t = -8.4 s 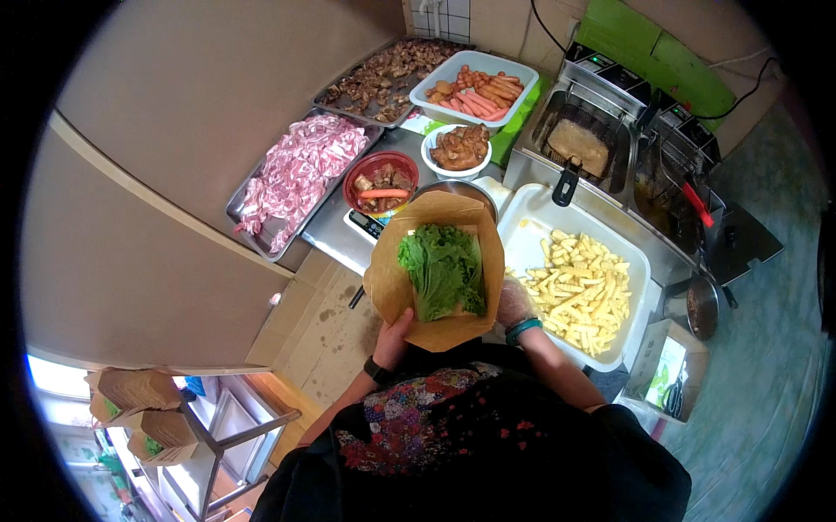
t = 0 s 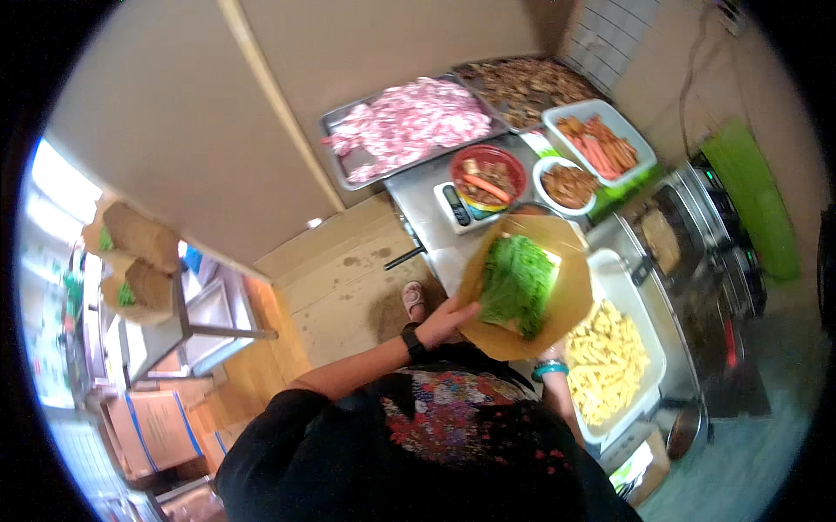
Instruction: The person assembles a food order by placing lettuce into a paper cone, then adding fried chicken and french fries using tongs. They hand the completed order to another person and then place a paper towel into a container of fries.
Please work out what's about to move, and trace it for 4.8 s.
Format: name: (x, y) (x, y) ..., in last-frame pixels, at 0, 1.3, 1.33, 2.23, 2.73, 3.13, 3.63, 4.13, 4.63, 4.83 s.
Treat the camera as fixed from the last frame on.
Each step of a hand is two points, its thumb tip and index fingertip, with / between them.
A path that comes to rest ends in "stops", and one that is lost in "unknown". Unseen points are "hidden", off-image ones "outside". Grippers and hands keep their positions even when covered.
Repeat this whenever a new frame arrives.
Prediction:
brown paper box with lettuce: (522, 284) (500, 273) (503, 274) (509, 279) (511, 279) (512, 281) (514, 283) stops
metal tongs with red handles: (726, 329) (725, 306) (728, 308) (687, 274) (682, 264) (669, 258) (683, 256) (676, 270) (684, 267) (694, 258)
left hand: (477, 306)/(483, 289) (454, 293)/(459, 282) (452, 292)/(457, 281) (459, 292)/(465, 283) stops
right hand: (543, 320)/(543, 315) (720, 327)/(723, 331) (720, 328)/(724, 331) (710, 307)/(716, 302) (698, 294)/(704, 294) (681, 281)/(683, 283) (692, 289)/(701, 295) (693, 296)/(699, 294) (711, 283)/(715, 277) (713, 278)/(718, 276)

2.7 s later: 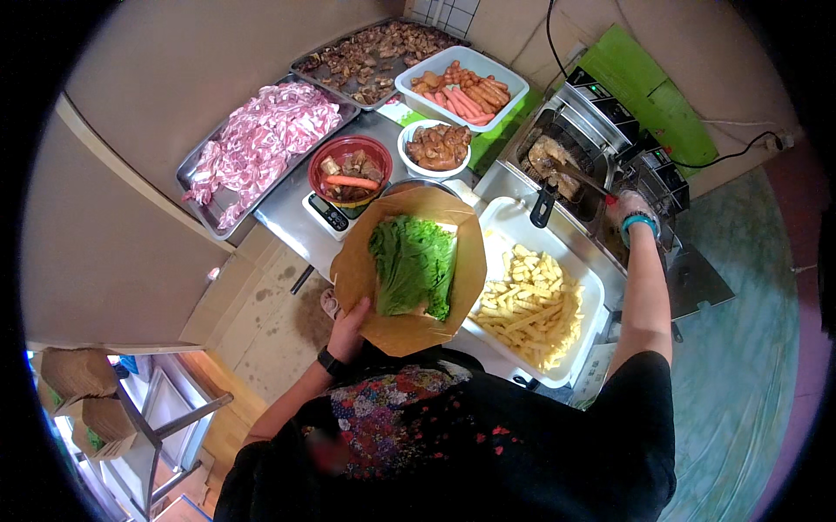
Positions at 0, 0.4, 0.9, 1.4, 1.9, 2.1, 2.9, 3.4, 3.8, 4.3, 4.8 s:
brown paper box with lettuce: (410, 268) (411, 269) (415, 270) (418, 271) (421, 269) (421, 271) (424, 271) stops
right hand: (614, 208)/(621, 205) (592, 199)/(594, 200) (606, 203)/(617, 206) (609, 211)/(615, 206) (625, 194)/(628, 186) (625, 188)/(630, 184) (620, 215)/(627, 207) (601, 199)/(609, 196) (595, 204)/(605, 202) (591, 206)/(600, 203) (588, 204)/(594, 200)

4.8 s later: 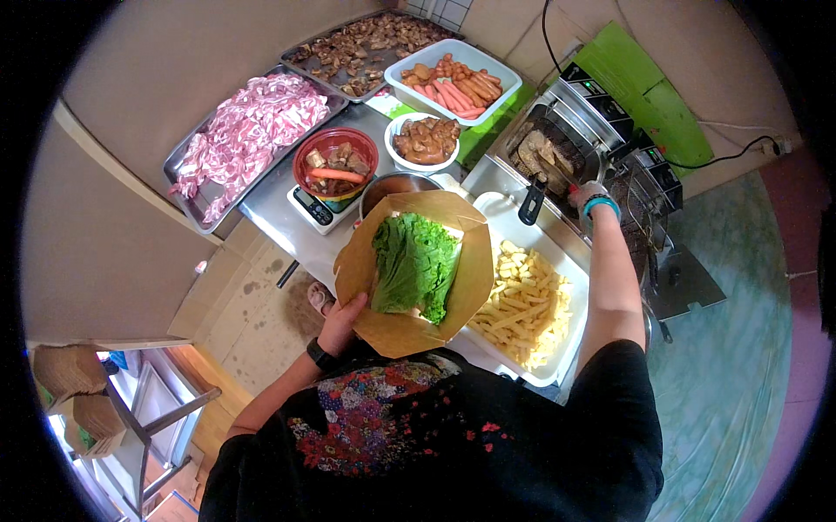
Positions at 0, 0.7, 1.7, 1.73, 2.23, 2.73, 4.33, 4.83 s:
brown paper box with lettuce: (413, 270) (412, 271) (409, 271) (409, 271) (381, 248) (367, 181) (404, 187) (404, 187)
metal tongs with red handles: (562, 176) (572, 191) (588, 179) (587, 180) (587, 171) (571, 182) (553, 176) (571, 187)
left hand: (362, 296)/(363, 281) (362, 295)/(363, 280) (361, 297)/(363, 283) (361, 297)/(363, 283) (332, 283)/(336, 270) (315, 220)/(328, 210) unknown
right hand: (576, 199)/(583, 195) (596, 209)/(603, 203) (613, 205)/(621, 197) (614, 206)/(622, 198) (613, 196)/(618, 192) (589, 213)/(599, 210) (570, 203)/(578, 200) (596, 204)/(604, 201)

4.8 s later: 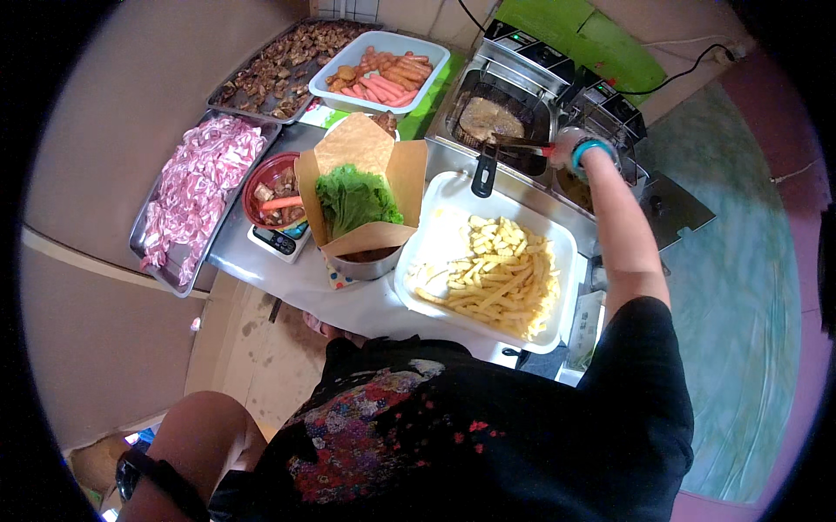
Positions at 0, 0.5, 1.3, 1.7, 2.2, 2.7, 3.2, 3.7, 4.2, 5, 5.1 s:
brown paper box with lettuce: (358, 192) (358, 192) (359, 190) (362, 189) (360, 192) (371, 189) (361, 191) (365, 218) (383, 230) (371, 237) (369, 240)
metal tongs with red handles: (525, 145) (508, 128) (505, 134) (521, 126) (514, 133) (556, 135) (547, 165) stops
right hand: (555, 155)/(563, 150) (531, 152)/(538, 148) (525, 157)/(535, 154) (557, 149)/(564, 145) (543, 153)/(551, 151) (587, 174)/(595, 167) (565, 199)/(575, 197) (548, 210)/(559, 210) (546, 210)/(557, 211) (550, 208)/(563, 204) (557, 204)/(569, 202)

